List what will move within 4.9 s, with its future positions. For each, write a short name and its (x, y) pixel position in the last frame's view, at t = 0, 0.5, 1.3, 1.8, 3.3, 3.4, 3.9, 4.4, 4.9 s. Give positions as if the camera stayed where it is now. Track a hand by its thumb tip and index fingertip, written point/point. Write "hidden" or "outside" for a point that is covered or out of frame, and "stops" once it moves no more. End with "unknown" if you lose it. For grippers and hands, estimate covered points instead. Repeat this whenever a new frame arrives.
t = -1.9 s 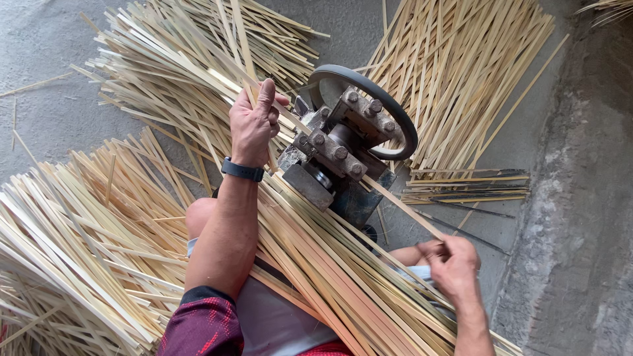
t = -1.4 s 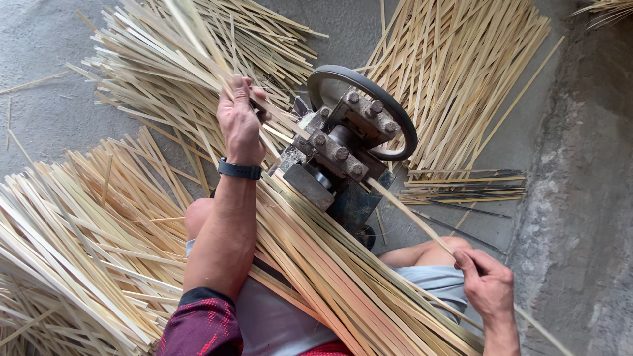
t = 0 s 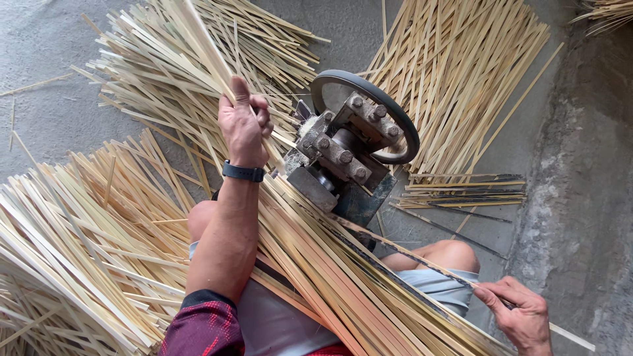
bunch of pale bamboo strips: (213, 59) (232, 73) (222, 70) (218, 71) (376, 103) (345, 101) (245, 79) (227, 79) (229, 83)
dark-streaked bamboo strip: (455, 277) (397, 210) (213, 65) (200, 58) (472, 148) (551, 171) hidden hidden hidden
blackened bamboo strip: hidden hidden (451, 279) (401, 212) hidden hidden hidden hidden hidden
left hand: (237, 82)/(248, 89) (272, 92)/(264, 91) (245, 80)/(252, 87) (235, 84)/(248, 90) (364, 184)/(371, 166) (346, 166)/(354, 151) (267, 93)/(269, 90) (250, 93)/(251, 91) (253, 97)/(256, 94)
right hand: (480, 292)/(482, 283) (444, 253)/(449, 243) (476, 289)/(476, 286) (439, 244)/(441, 234) (402, 245)/(397, 240) (444, 242)/(441, 249) (387, 278)/(388, 270) (377, 274)/(384, 265) (377, 287)/(382, 278)

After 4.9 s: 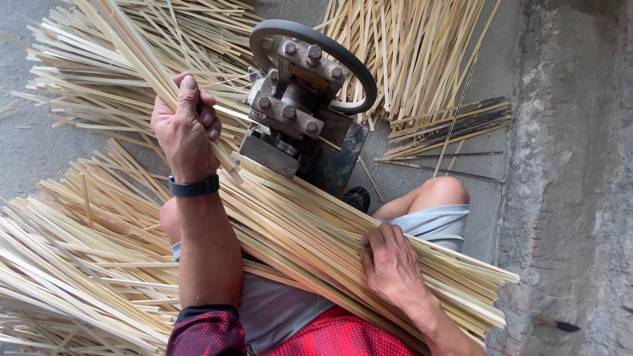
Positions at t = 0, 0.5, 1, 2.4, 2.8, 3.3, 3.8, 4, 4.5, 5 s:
bunch of pale bamboo strips: (153, 69) (150, 72) (161, 61) (94, 57) (19, 56) (254, 64) (115, 58) (125, 62) (162, 62) (167, 60)
dark-patched bamboo strip: hidden (456, 219) (376, 169) (90, 68) (36, 76) (312, 89) (441, 130) stops
pale bamboo strip: hidden hidden hidden hidden hidden hidden hidden (383, 215) (449, 214) (300, 136)
left hand: (185, 80)/(189, 76) (182, 79)/(190, 72) (202, 73)/(205, 72) (152, 92)/(169, 98) (84, 82)/(97, 91) (273, 142)/(282, 130) (149, 66)/(162, 78) (159, 69)/(170, 79) (198, 71)/(202, 72) (199, 70)/(212, 76)
right hand: (365, 251)/(369, 241) (469, 224)/(468, 218) (407, 192)/(409, 177) (297, 213)/(305, 170) (241, 223)/(256, 155) (321, 210)/(320, 204) (369, 225)/(372, 218) (388, 218)/(389, 214) (463, 221)/(466, 220) (408, 203)/(413, 188)

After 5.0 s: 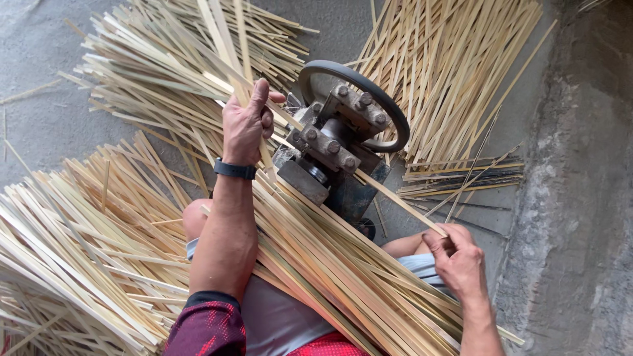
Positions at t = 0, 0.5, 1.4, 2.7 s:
bunch of pale bamboo strips: (232, 69) (220, 63) (197, 69) (200, 68)
pale bamboo strip: (331, 156) (233, 78) hidden hidden
left hand: (260, 83)/(268, 90) (245, 73)/(257, 84) (213, 73)/(229, 76) (220, 72)/(235, 76)
right hand: (427, 238)/(434, 224) (404, 273)/(405, 265) (464, 268)/(467, 255) (483, 271)/(485, 270)

